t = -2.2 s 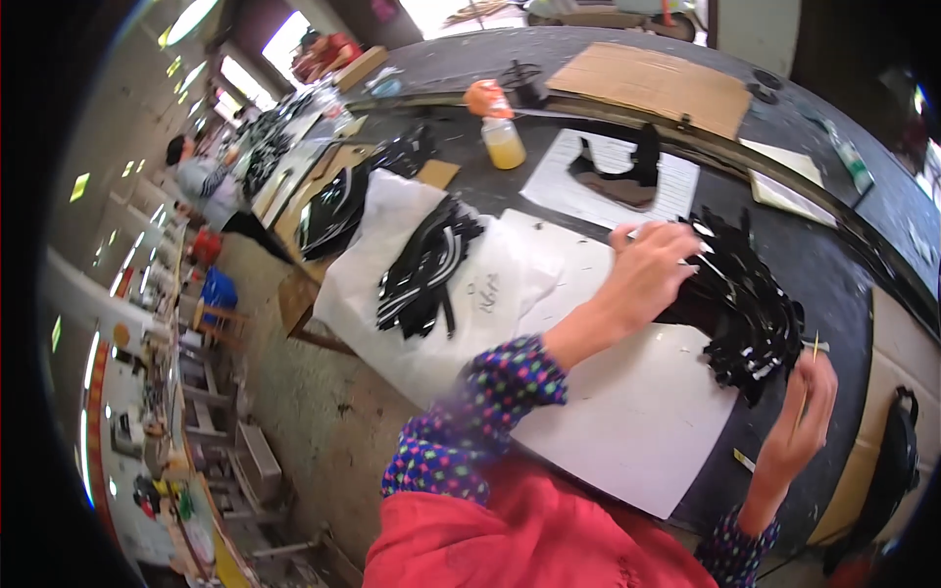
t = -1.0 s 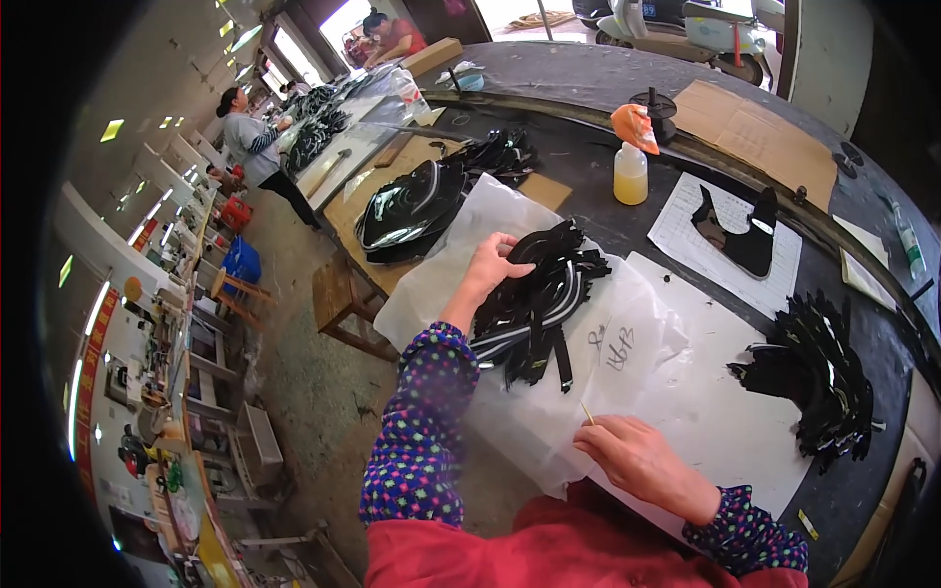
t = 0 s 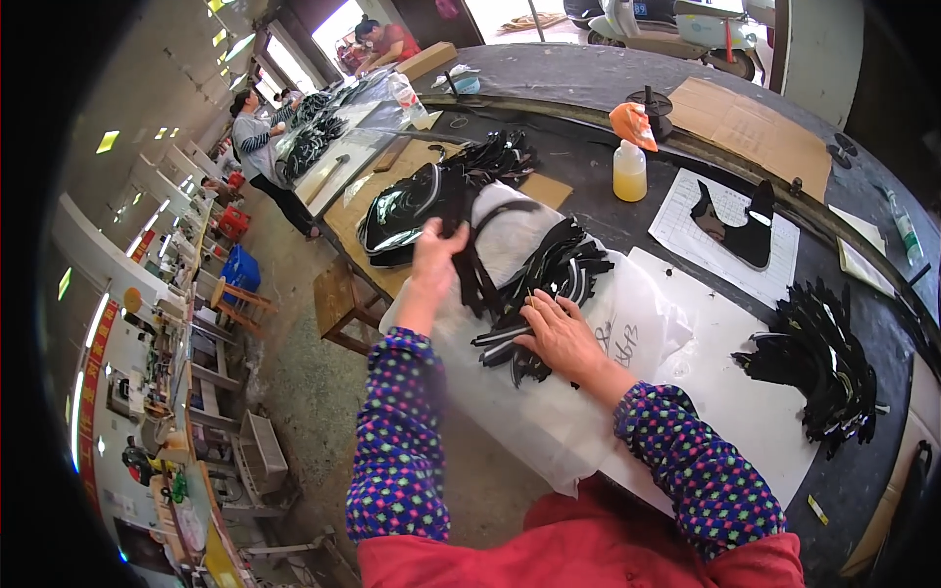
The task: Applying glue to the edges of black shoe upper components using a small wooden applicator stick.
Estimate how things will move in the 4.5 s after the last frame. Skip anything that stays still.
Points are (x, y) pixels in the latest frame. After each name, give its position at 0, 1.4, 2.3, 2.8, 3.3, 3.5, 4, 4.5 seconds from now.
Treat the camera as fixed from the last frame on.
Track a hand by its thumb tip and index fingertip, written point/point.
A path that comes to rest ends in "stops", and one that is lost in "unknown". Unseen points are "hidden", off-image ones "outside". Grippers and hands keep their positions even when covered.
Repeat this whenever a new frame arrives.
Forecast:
thin wooden applicator stick: hidden (770, 448) (776, 454) (747, 451) (742, 449) (731, 453) (757, 450) (760, 452)
black three-pronged shoe upper piece: (470, 257) (734, 470) (739, 465) (742, 457) (739, 457) (737, 457) (732, 462) (727, 470)
left hand: (466, 223)/(457, 213) (686, 438)/(694, 423) (718, 380)/(727, 362) (705, 435)/(745, 388) (697, 444)/(730, 381) (679, 446)/(698, 393) (708, 427)/(703, 386) (683, 449)/(684, 410)
right hand: (515, 339)/(525, 308) (742, 467)/(754, 456) (751, 471)/(762, 458) (722, 477)/(732, 466) (720, 482)/(728, 460) (714, 486)/(719, 465) (732, 468)/(743, 455) (736, 475)/(743, 465)

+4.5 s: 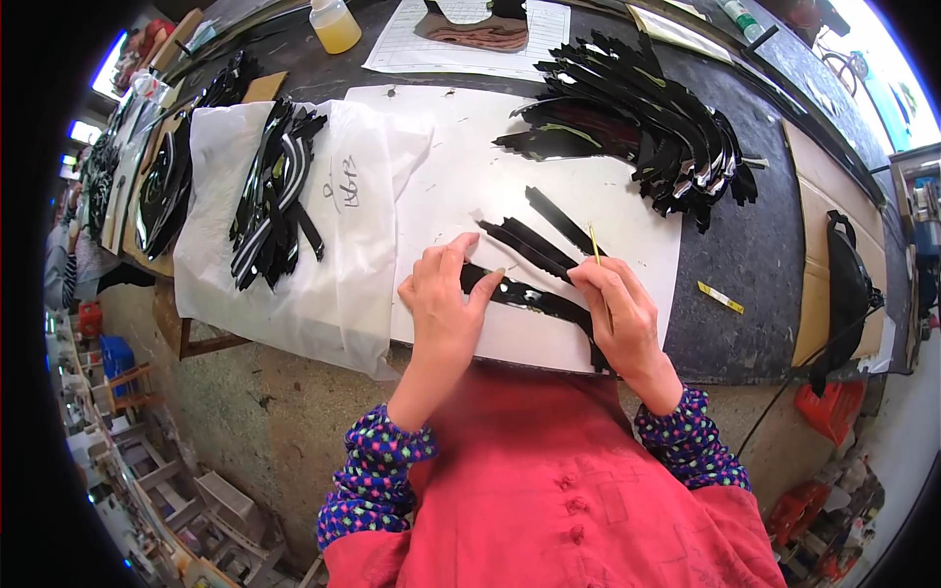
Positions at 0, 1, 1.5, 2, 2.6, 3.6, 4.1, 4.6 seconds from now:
thin wooden applicator stick: (595, 247) (750, 287) (693, 234) (596, 220) (597, 222) (600, 232) (597, 229) (629, 222)
small yellow and white strip: (720, 297) (717, 298) (645, 249) (549, 217) (549, 216) (553, 219) (554, 218) (558, 224)
black three-pronged shoe upper piece: (554, 282) (584, 289) (574, 283) (556, 274) stops
left hand: (495, 277)/(470, 232) (525, 300)/(527, 258) (517, 297)/(521, 259) (509, 271)/(525, 251) (507, 273)/(527, 249) (504, 267)/(546, 221) (508, 266)/(545, 223) (513, 262)/(544, 223)
right hand: (578, 285)/(578, 269) (731, 310)/(736, 296) (674, 272)/(672, 262) (578, 239)/(576, 227) (578, 244)/(576, 229) (580, 250)/(583, 239) (581, 251)/(580, 237) (590, 212)/(582, 194)

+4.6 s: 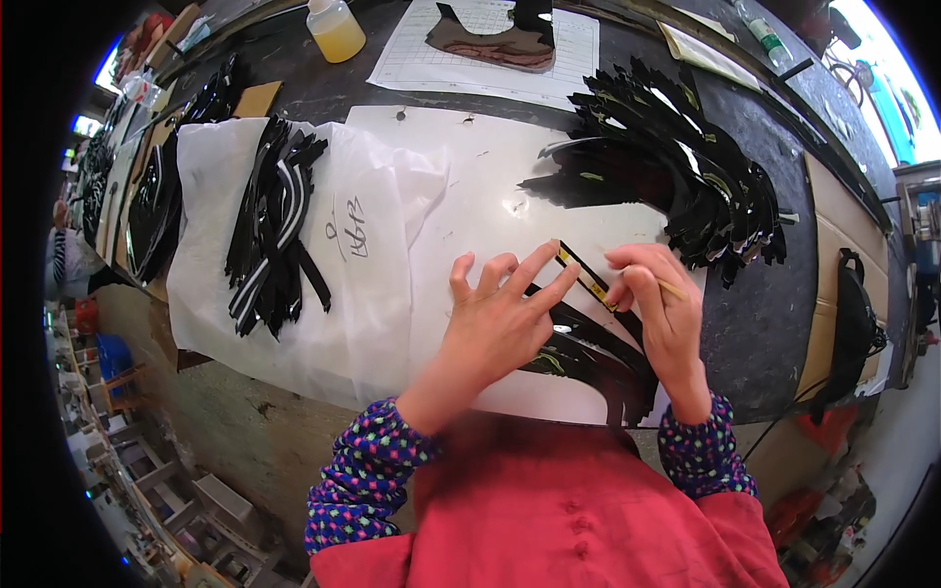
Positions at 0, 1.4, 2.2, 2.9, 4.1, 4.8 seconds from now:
thin wooden applicator stick: (660, 284) (616, 295) (613, 334) (600, 337) hidden (608, 344)
small yellow and white strip: (585, 278) (577, 255) (563, 307) (555, 308) hidden (556, 306)
black three-pronged shoe upper piece: (595, 345) (571, 338) (580, 350) stops
left hand: (533, 308)/(568, 271) (535, 302)/(550, 267) (546, 353)/(548, 317) (545, 355)/(539, 323) unknown
right hand: (622, 270)/(614, 249) (598, 272)/(596, 262) (584, 314)/(583, 305) (575, 312)/(573, 303) unknown

